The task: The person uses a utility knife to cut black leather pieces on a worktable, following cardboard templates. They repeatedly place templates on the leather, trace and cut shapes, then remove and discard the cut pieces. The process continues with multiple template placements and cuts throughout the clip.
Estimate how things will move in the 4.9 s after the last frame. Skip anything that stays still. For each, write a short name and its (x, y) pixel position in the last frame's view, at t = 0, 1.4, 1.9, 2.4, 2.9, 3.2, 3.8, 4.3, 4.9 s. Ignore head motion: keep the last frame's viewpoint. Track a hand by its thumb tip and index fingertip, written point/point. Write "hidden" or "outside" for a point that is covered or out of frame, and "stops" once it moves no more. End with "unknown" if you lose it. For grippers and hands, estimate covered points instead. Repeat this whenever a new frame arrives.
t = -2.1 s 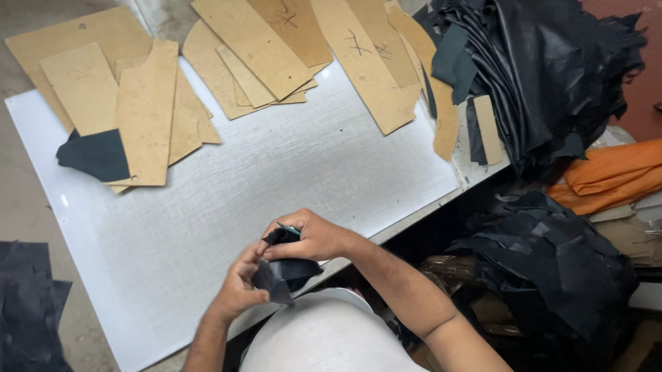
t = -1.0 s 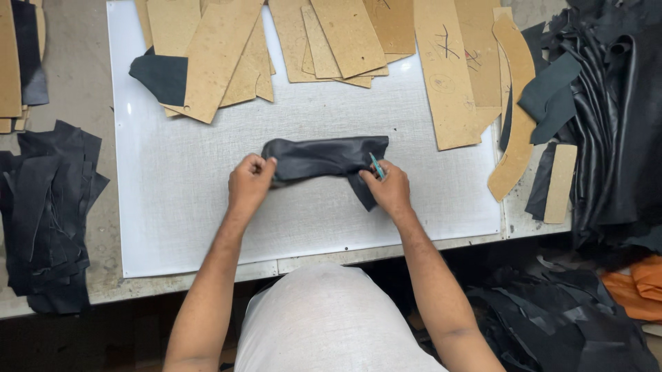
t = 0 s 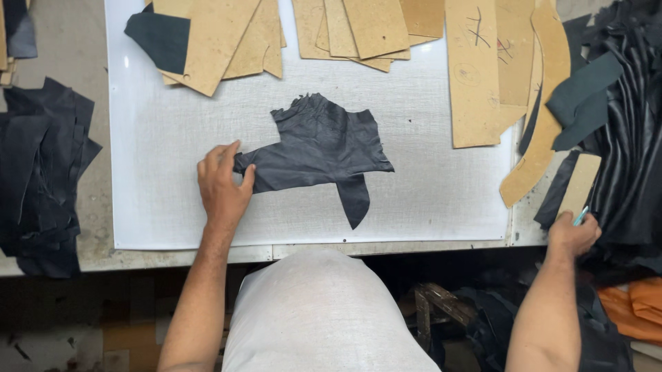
teal utility knife: (581, 216) (362, 180) (350, 177) (361, 177) (263, 113) (261, 72) (357, 155) (349, 200) (382, 209)
small rectangular cardboard template: (579, 188) (282, 173) (280, 173) (280, 172) (278, 174) (277, 173) (287, 173) stops
left hand: (254, 168)/(239, 146) (300, 213)/(288, 184) (301, 213)/(291, 185) (303, 213)/(291, 183) (323, 210)/(309, 180) (322, 211)/(309, 180) (316, 213)/(305, 185) (321, 188)/(320, 162) (294, 195)/(291, 173)
right hand: (569, 206)/(588, 207) (346, 178)/(346, 168) (354, 183)/(348, 172) (369, 183)/(359, 176) (258, 160)/(245, 160) (261, 135)/(246, 134) (352, 160)/(335, 152) (346, 202)/(348, 192) (359, 209)/(370, 197)

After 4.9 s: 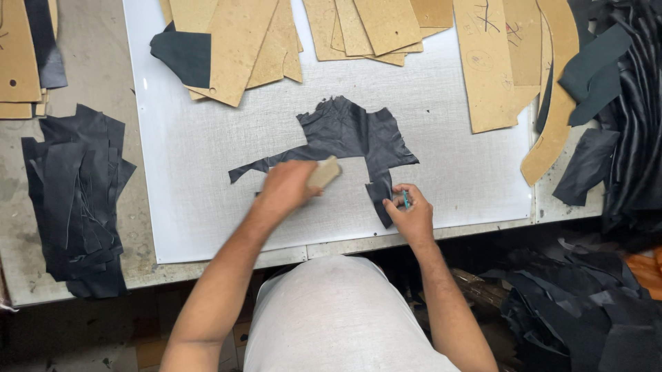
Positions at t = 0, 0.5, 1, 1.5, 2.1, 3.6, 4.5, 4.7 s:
teal utility knife: (405, 199) (406, 162) (420, 168) (423, 171) (413, 182) (426, 186) (333, 90) (353, 148)
small rectangular cardboard template: (316, 177) (183, 187) (183, 187) (178, 182) (362, 172) (358, 174) (371, 166) (371, 170)
irregular black leather piece: (350, 134) (352, 148) (359, 168) (355, 169) (356, 155) stops
left hand: (321, 195)/(315, 173) (296, 168)/(280, 174) (352, 185)/(344, 153) (191, 205)/(158, 191) (350, 189)/(349, 171) (331, 171)/(331, 171) (381, 216)/(370, 181) (381, 216)/(369, 184)
right hand: (383, 202)/(393, 189) (388, 162)/(402, 171) (401, 160)/(411, 167) (403, 174)/(411, 175) (405, 180)/(407, 172) (406, 191)/(389, 183) (331, 136)/(312, 143) (332, 164)/(324, 156)

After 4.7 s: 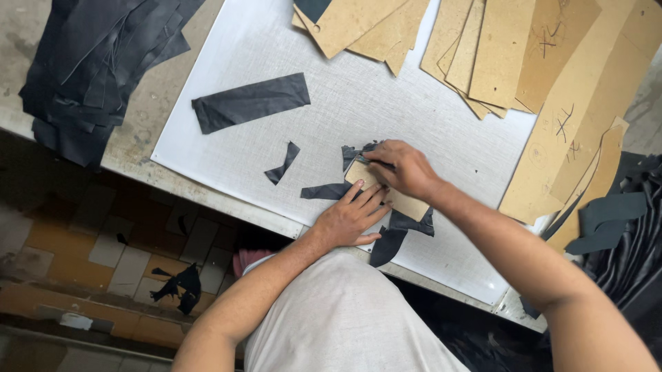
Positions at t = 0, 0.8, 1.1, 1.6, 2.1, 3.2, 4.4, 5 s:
teal utility knife: (391, 163) (423, 212) (405, 245) (435, 223) (451, 249) (560, 286) stops
small rectangular cardboard template: (388, 190) (367, 188) (365, 187) (305, 150) (299, 140) (561, 291) stops
irregular black leather piece: (398, 178) (398, 178) (398, 178) (398, 178) (398, 178) (381, 240) hidden hidden
rectangular black leather strip: hidden hidden hidden (385, 189) (422, 215) hidden hidden hidden
left hand: (380, 237)/(388, 204) (395, 224)/(415, 205) (394, 220)/(415, 207) (312, 162)/(314, 146) (320, 161)/(316, 148) (371, 244)/(382, 234) (306, 182)/(322, 151) (329, 209)/(345, 192)
right hand: (373, 167)/(369, 156) (421, 215)/(429, 208) (408, 235)/(415, 228) (414, 212)/(432, 208) (443, 232)/(450, 229) (534, 228)/(572, 232) outside outside

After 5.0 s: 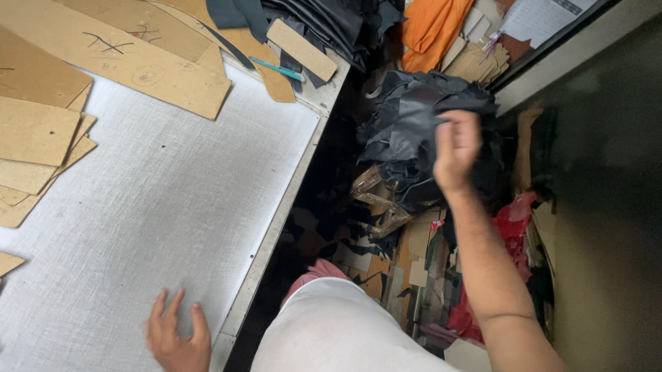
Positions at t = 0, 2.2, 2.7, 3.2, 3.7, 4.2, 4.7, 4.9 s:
long curved black leather piece: hidden (334, 248) (332, 256) (297, 324) (230, 176) (145, 214) (151, 221) (111, 267)
large jagged black leather piece: (429, 119) hidden hidden hidden (55, 261) outside stops
right hand: (443, 133)/(440, 129) (334, 246)/(338, 241) (330, 261)/(327, 255) (309, 313)/(304, 311) (258, 194)/(247, 193) (220, 182)/(208, 178) (177, 159)/(175, 153) (148, 178)/(127, 160)

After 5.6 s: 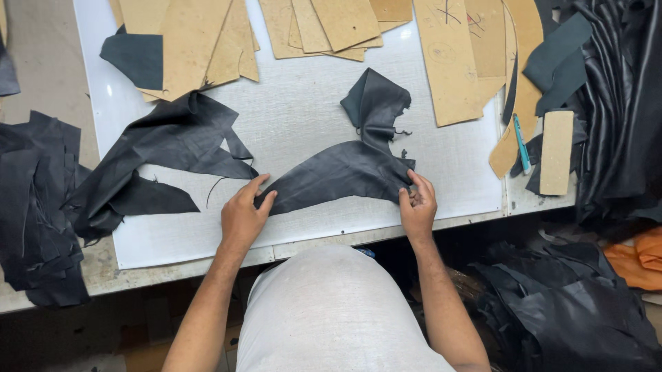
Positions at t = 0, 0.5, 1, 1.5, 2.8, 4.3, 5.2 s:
long curved black leather piece: (346, 170) (345, 178) (295, 179) (295, 168) (397, 206) (341, 169) (191, 201)
left hand: (276, 194)/(267, 175) (264, 198)/(256, 183) (224, 174)/(220, 166) (312, 192)/(309, 173) (360, 206)/(359, 197) (336, 208)/(337, 185) (151, 209)/(132, 193)
right hand: (402, 190)/(409, 171) (395, 197)/(403, 177) (381, 185)/(378, 173) (370, 117)/(374, 112) (395, 196)/(388, 187) (397, 170)/(418, 153) (286, 169)/(280, 156)

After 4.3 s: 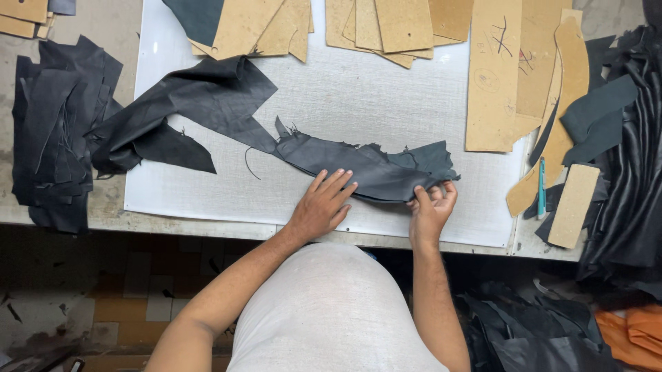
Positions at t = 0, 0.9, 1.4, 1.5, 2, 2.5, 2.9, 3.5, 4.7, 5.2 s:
long curved black leather piece: (362, 170) (218, 163) outside outside outside stops
large jagged black leather piece: (186, 103) (186, 103) (211, 105) (210, 103) (209, 104) (278, 159) (250, 167) (354, 116) (325, 117) (325, 117)
left hand: (349, 206)/(356, 184) (180, 160)/(168, 140) outside outside (185, 146)/(183, 132) (184, 171)/(168, 155) (168, 164)/(155, 158) (235, 132)/(215, 108) outside outside
right hand: (417, 185)/(441, 174) (314, 156)/(311, 142) (323, 165)/(323, 159) (324, 166)/(324, 161) (292, 154)/(305, 137) (387, 214)/(397, 203) (308, 165)/(317, 166) (434, 140)/(435, 147) unknown

